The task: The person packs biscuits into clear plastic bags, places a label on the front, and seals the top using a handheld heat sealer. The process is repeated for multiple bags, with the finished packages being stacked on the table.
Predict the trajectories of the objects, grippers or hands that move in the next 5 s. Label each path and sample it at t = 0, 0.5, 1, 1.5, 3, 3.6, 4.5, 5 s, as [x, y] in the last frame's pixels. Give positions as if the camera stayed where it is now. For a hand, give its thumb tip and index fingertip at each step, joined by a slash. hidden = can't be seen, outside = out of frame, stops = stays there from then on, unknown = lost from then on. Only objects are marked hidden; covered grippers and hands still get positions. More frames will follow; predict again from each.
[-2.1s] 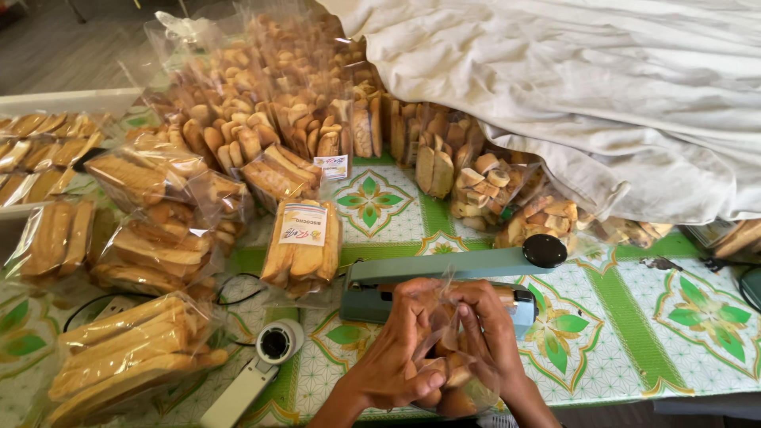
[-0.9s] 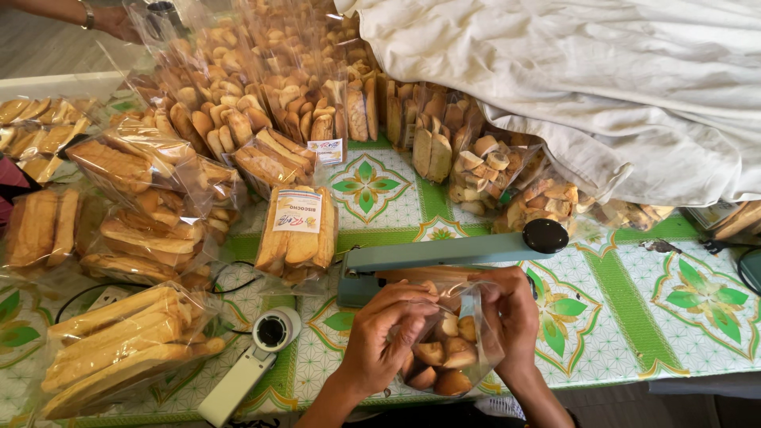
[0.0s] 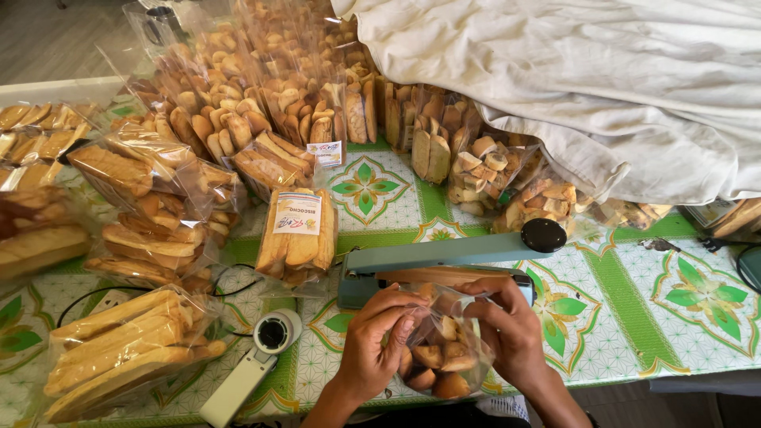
clear bag of biscocho biscuits with label: [440, 347] [437, 349] [453, 360] [446, 360] [440, 348] [439, 344] [440, 353] [442, 363]
left hand: [413, 317]/[426, 313] [413, 320]/[415, 322] [412, 345]/[423, 346] [408, 325]/[419, 321] [417, 310]/[424, 313] [427, 318]/[426, 313] [426, 317]/[401, 290] [416, 322]/[407, 305]
right hand: [473, 316]/[465, 310] [463, 358]/[459, 338] [501, 355]/[481, 337] [481, 318]/[465, 312] [462, 314]/[454, 303] [452, 318]/[454, 307] [443, 318]/[465, 269] [447, 332]/[439, 319]

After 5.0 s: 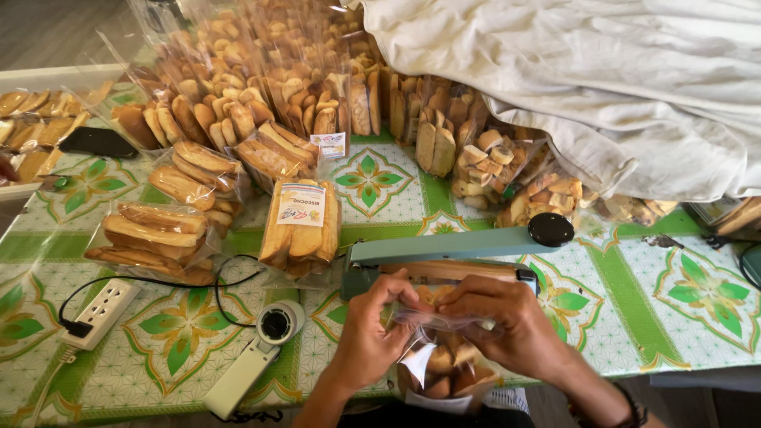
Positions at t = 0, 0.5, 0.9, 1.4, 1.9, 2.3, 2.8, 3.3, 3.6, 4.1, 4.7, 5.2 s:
clear bag of biscocho biscuits with label: [447, 360] [475, 368] [474, 346] [472, 343] [471, 339] [474, 337] [473, 338] [481, 336] [479, 335] [474, 338] stops
left hand: [420, 318]/[411, 301] [402, 356]/[455, 352] [413, 326]/[460, 328] [412, 320]/[454, 318] [410, 321]/[453, 319] [411, 319]/[454, 318] [410, 313]/[457, 311] [415, 307]/[465, 308] [415, 309]/[462, 308] [412, 308]/[463, 311] [410, 311]/[458, 310] [410, 310]/[457, 313]
right hand: [452, 329]/[444, 315] [474, 296]/[469, 292] [478, 275]/[471, 259] [466, 268]/[459, 256] [475, 260]/[470, 248] [481, 225]/[496, 228] [449, 247]/[448, 247] [454, 247]/[454, 248] [453, 248]/[452, 251] [454, 250]/[453, 248] [453, 247]/[459, 241] [454, 247]/[460, 241]

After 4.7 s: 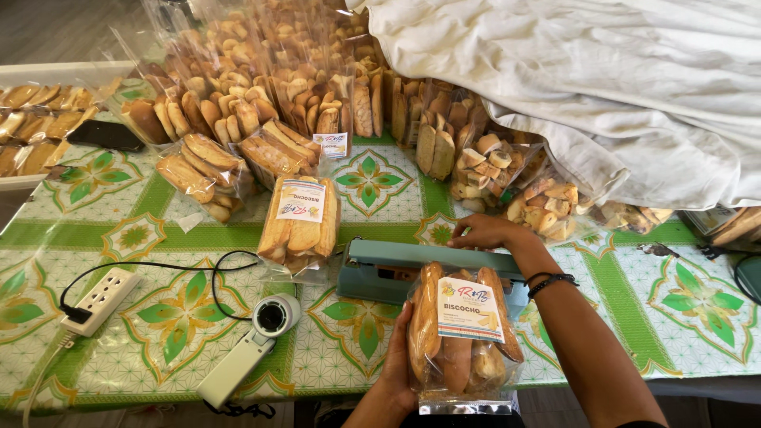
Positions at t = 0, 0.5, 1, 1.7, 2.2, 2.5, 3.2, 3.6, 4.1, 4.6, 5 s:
clear bag of biscocho biscuits with label: [461, 331] [463, 330] [464, 331] [453, 365] [438, 337] [435, 343] [122, 260] [94, 207] [125, 195] stops
labeled bag of long biscuits: [300, 220] [300, 220] [300, 220] [300, 220] [300, 220] [300, 220] [300, 220] [300, 220] [300, 220] [250, 204] [218, 213]
left hand: [404, 305]/[452, 307] [404, 304]/[450, 309] [405, 304]/[449, 306] [397, 344]/[440, 345] [387, 341]/[401, 266] [419, 320]/[426, 313] [42, 223]/[52, 213] [116, 212]/[122, 206] [341, 142]/[340, 114] [282, 237]/[304, 213] [320, 70]/[317, 27]
right hand: [450, 246]/[457, 242] [451, 246]/[458, 242] [453, 246]/[459, 241] [463, 234]/[456, 217] [460, 321]/[458, 312] [459, 330]/[454, 317] [531, 346]/[530, 339] [517, 350]/[516, 342] [479, 372]/[480, 366] [481, 384]/[482, 377] [460, 389]/[469, 385]

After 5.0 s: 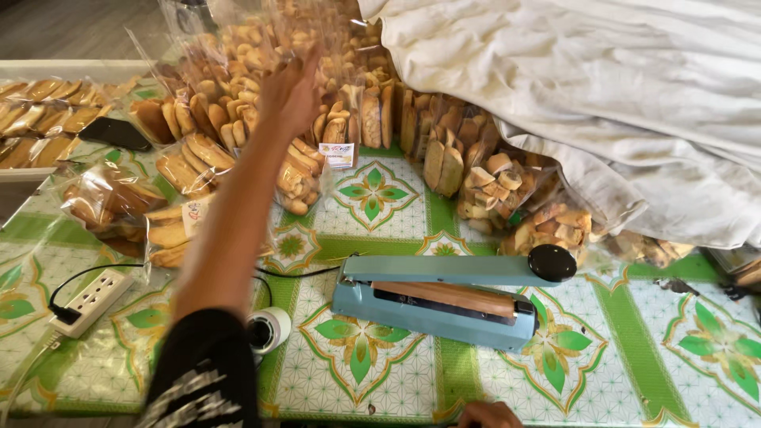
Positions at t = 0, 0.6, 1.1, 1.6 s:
clear bag of biscuits with label: [337, 125] [312, 86] [406, 354] [397, 359]
left hand: [316, 90]/[313, 48] outside [375, 275]/[368, 275] outside/[334, 346]
right hand: [453, 423]/[463, 420] [457, 402]/[459, 393] [420, 326]/[430, 298] [385, 300]/[410, 306]

